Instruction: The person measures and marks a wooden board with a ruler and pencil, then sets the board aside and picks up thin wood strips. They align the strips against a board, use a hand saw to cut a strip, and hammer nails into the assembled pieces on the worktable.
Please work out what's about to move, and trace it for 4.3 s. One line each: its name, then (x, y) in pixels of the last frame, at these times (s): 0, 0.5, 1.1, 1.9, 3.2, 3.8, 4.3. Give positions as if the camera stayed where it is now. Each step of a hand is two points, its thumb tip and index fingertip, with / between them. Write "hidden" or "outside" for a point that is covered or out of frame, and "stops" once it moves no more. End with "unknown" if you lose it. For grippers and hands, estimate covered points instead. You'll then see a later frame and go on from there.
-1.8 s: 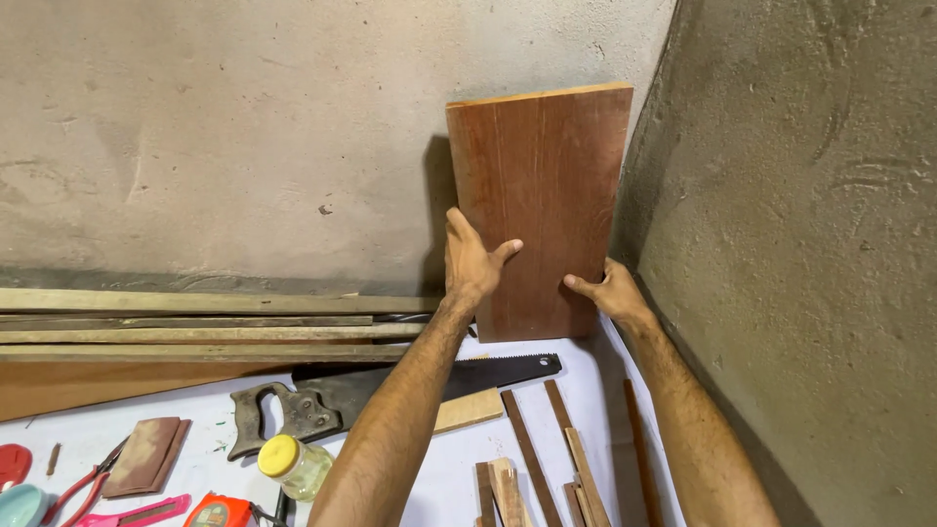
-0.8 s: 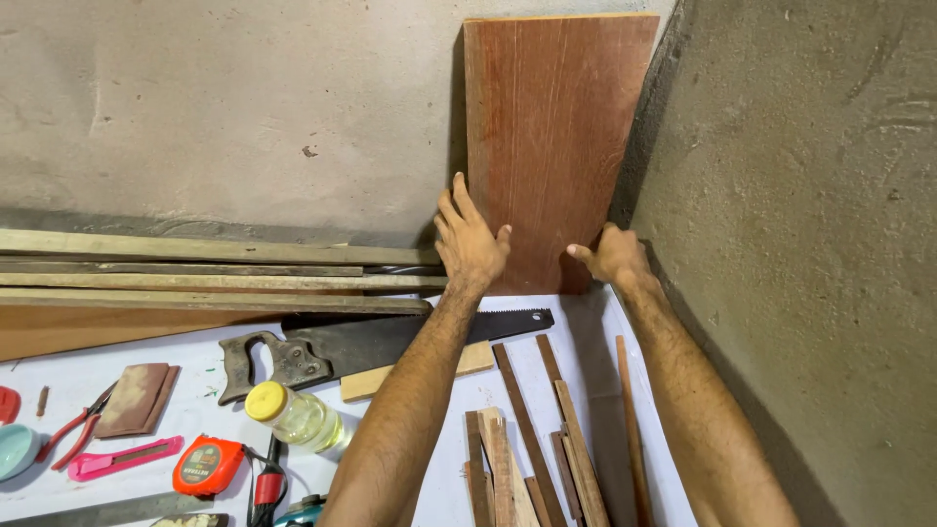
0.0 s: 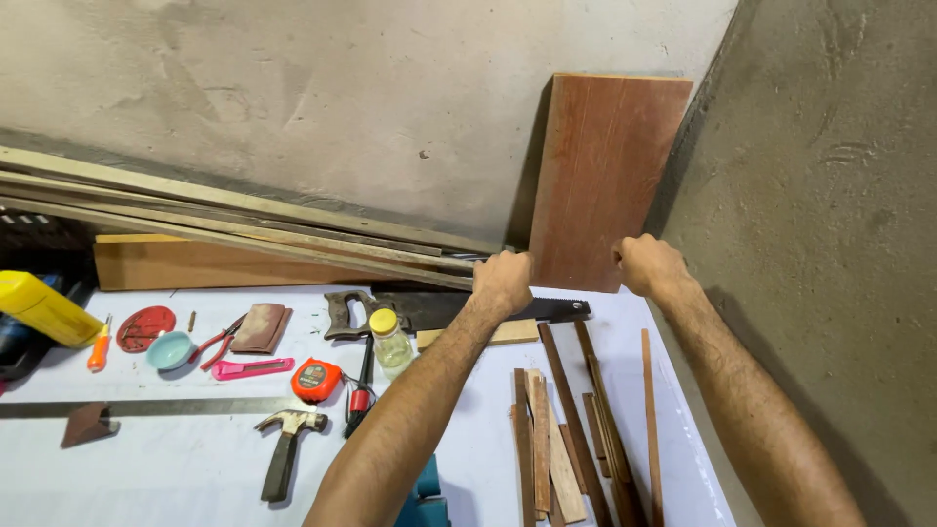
small dark folded sandpaper: (86, 425) (86, 425) (86, 425) (86, 425) (87, 426) (177, 375) (294, 325)
left hand: (520, 289)/(521, 278) (468, 346)/(466, 344) (364, 454)/(357, 442) (127, 489)/(132, 484) (46, 441)/(53, 420) (109, 383)/(123, 365) (194, 354)/(198, 342)
right hand: (630, 269)/(623, 262) (600, 336)/(591, 327) (404, 457)/(410, 440) (161, 526)/(169, 506) (73, 436)/(82, 423) (159, 375)/(173, 372) (265, 321)/(282, 323)

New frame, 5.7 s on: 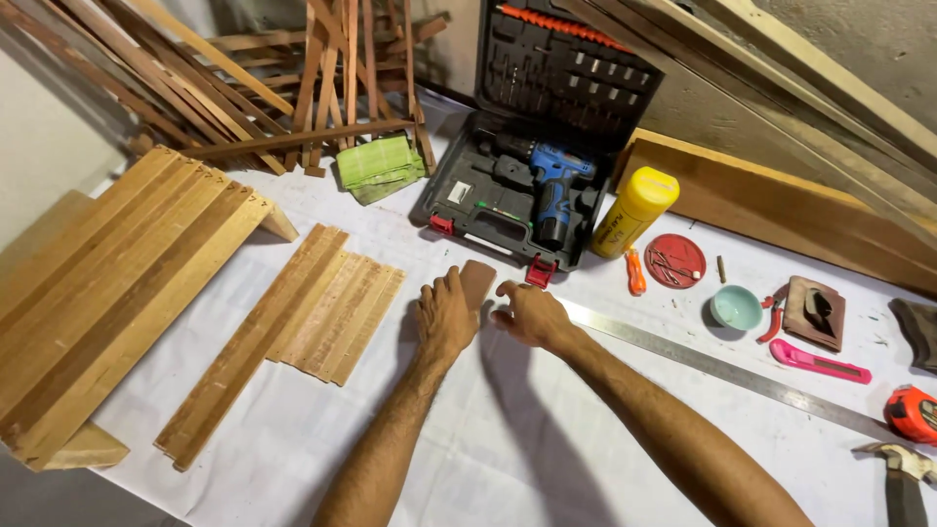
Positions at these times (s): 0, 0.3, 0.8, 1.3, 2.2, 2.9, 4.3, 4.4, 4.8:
rectangular brown folded sandpaper: (474, 285) (471, 288) (477, 288) (549, 296) (844, 301) (822, 289) hidden hidden hidden
left hand: (473, 315)/(452, 269) (468, 321)/(452, 284) (471, 323)/(459, 294) (556, 328)/(551, 307) (851, 334)/(850, 290) (828, 326)/(822, 299) (404, 337)/(398, 326) (354, 331)/(347, 321) (236, 330)/(218, 312)
right hand: (497, 317)/(502, 294) (504, 321)/(508, 294) (550, 343)/(549, 314) (554, 311)/(556, 307) (864, 318)/(884, 290) (852, 318)/(866, 285) (457, 370)/(448, 331) (410, 352)/(399, 314) (298, 326)/(271, 294)

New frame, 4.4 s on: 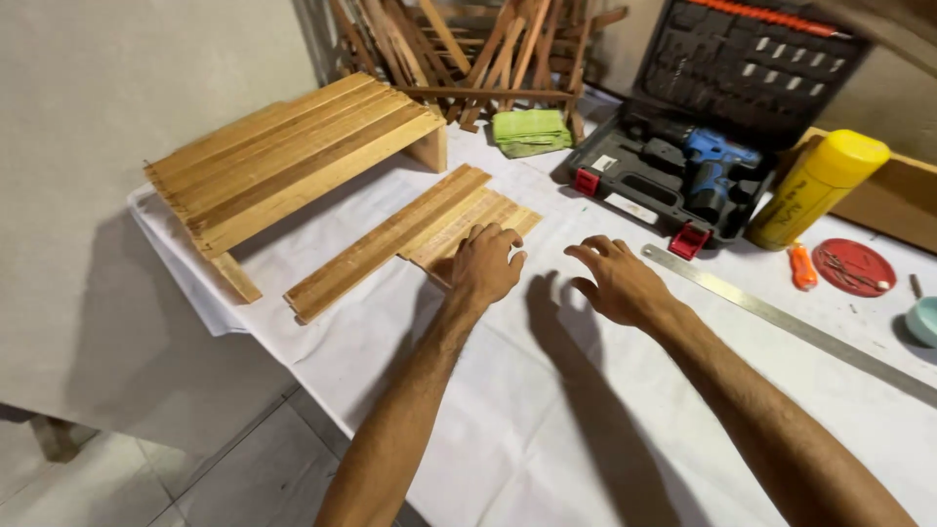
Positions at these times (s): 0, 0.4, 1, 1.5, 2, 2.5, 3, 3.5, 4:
long thin wood strip: (381, 230) (381, 230) (387, 227) (400, 223) (553, 268) (793, 399) (860, 434) (879, 441) (886, 449)
left hand: (523, 256)/(517, 247) (414, 239)/(402, 222) (388, 252)/(373, 229) (381, 247)/(378, 218) (536, 276)/(540, 259) (777, 398)/(788, 386) (860, 449)/(866, 440) outside (929, 480)/(932, 475)
right hand: (573, 286)/(569, 251) (462, 251)/(447, 218) (396, 236)/(384, 219) (418, 223)/(400, 210) (563, 286)/(552, 255) (813, 421)/(811, 397) (895, 466)/(895, 447) outside outside

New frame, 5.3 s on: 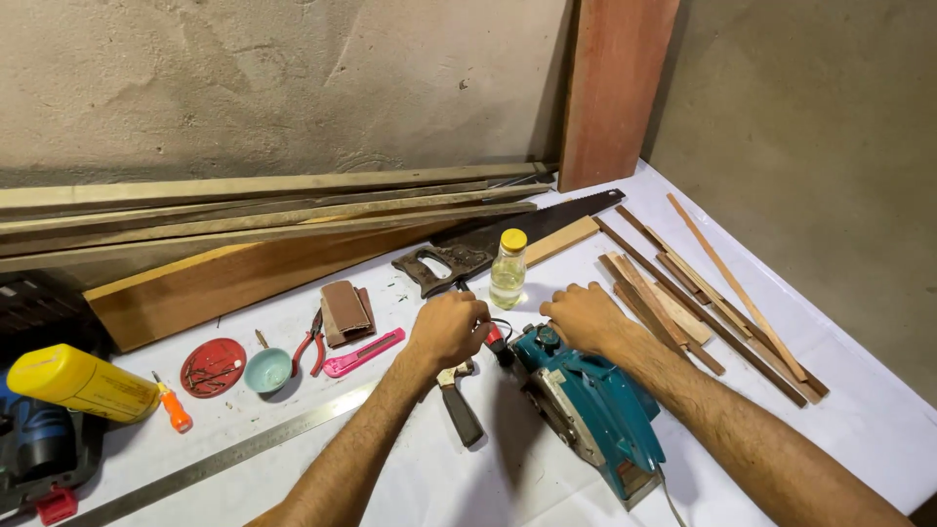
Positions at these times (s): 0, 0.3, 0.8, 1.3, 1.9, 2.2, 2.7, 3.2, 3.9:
hand saw: (498, 239) (498, 239) (498, 239) (515, 242) (519, 248) (518, 246) (513, 241) (513, 238) (499, 238)
short light wooden board: (553, 243) (553, 243) (553, 243) (562, 249) (566, 258) (568, 257) (568, 245) (579, 236) (561, 228)
left hand: (487, 329)/(480, 325) (474, 319)/(471, 317) (470, 296)/(477, 266) (466, 291)/(475, 262) (473, 283)/(484, 259) (473, 286)/(485, 261) (472, 284)/(485, 256) (469, 288)/(482, 256) (465, 282)/(484, 255)
right hand: (553, 326)/(551, 317) (574, 312)/(575, 302) (560, 292)/(550, 272) (537, 283)/(526, 265) (544, 290)/(524, 275) (547, 287)/(527, 279) (570, 273)/(550, 256) (603, 253)/(582, 236) (576, 229)/(555, 222)

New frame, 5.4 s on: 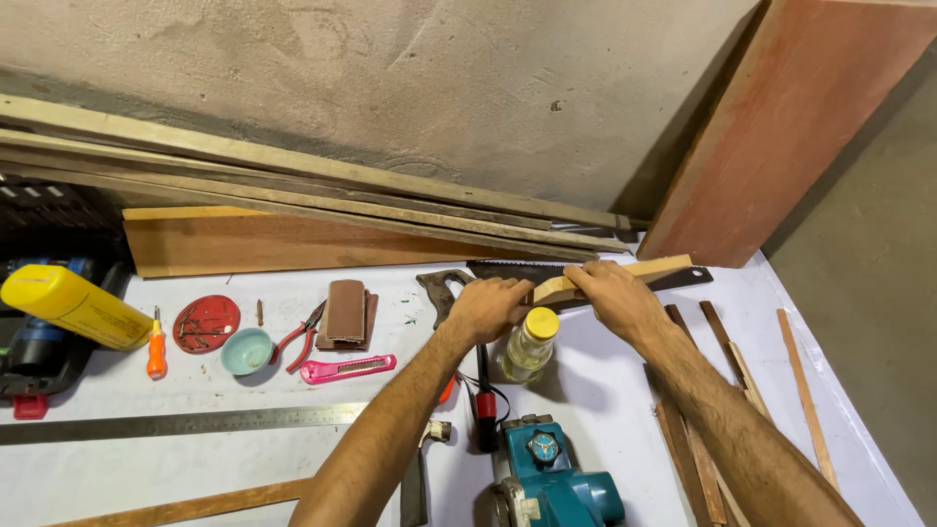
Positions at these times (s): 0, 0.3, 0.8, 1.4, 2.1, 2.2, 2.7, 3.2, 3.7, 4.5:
long thin wood strip: (198, 506) (198, 506) (198, 506) (198, 506) (198, 506) (198, 506) outside outside outside outside
short light wooden board: (609, 281) (576, 250) (268, 327) outside outside outside outside outside outside outside
left hand: (527, 311)/(524, 294) (490, 295)/(491, 267) (251, 327)/(248, 307) (42, 434)/(61, 409) outside/(166, 512) outside/(171, 525) (172, 520)/(172, 507) (142, 498)/(144, 483) (112, 513)/(117, 500) outside/(151, 522)
right hand: (595, 289)/(572, 272) (554, 263)/(537, 247) (327, 312)/(322, 285) (113, 453)/(94, 384) outside/(216, 515) outside/(239, 514) outside/(279, 519) outside/(264, 499) (249, 520)/(285, 480) outside/(237, 521)

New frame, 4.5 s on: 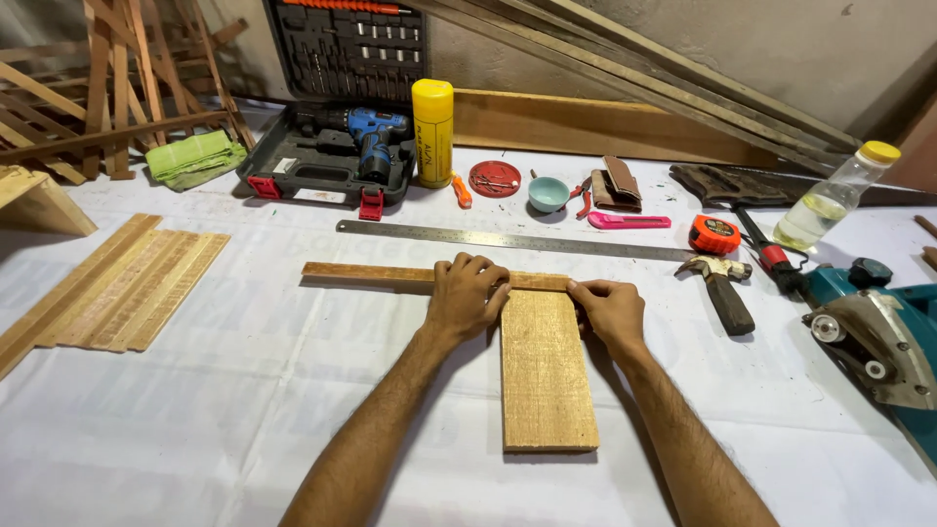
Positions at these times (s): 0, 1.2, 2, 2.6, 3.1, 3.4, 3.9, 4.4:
long thin wood strip: (435, 277) (437, 281) (467, 272) stops
long thin wood strip: (66, 287) (66, 287) (66, 287) outside outside outside (16, 279) (333, 299)
left hand: (506, 290)/(503, 277) (501, 287)/(502, 279) (247, 288)/(246, 281) (43, 331)/(28, 324) (40, 331)/(4, 308) (30, 306)/(3, 287) (189, 289)/(185, 270) (407, 311)/(400, 293)
right hand: (570, 284)/(571, 291) (563, 283)/(570, 281) (291, 293)/(284, 276) (107, 291)/(65, 291) (87, 305)/(59, 293) (73, 288)/(55, 268) (238, 275)/(224, 257) (437, 308)/(435, 291)

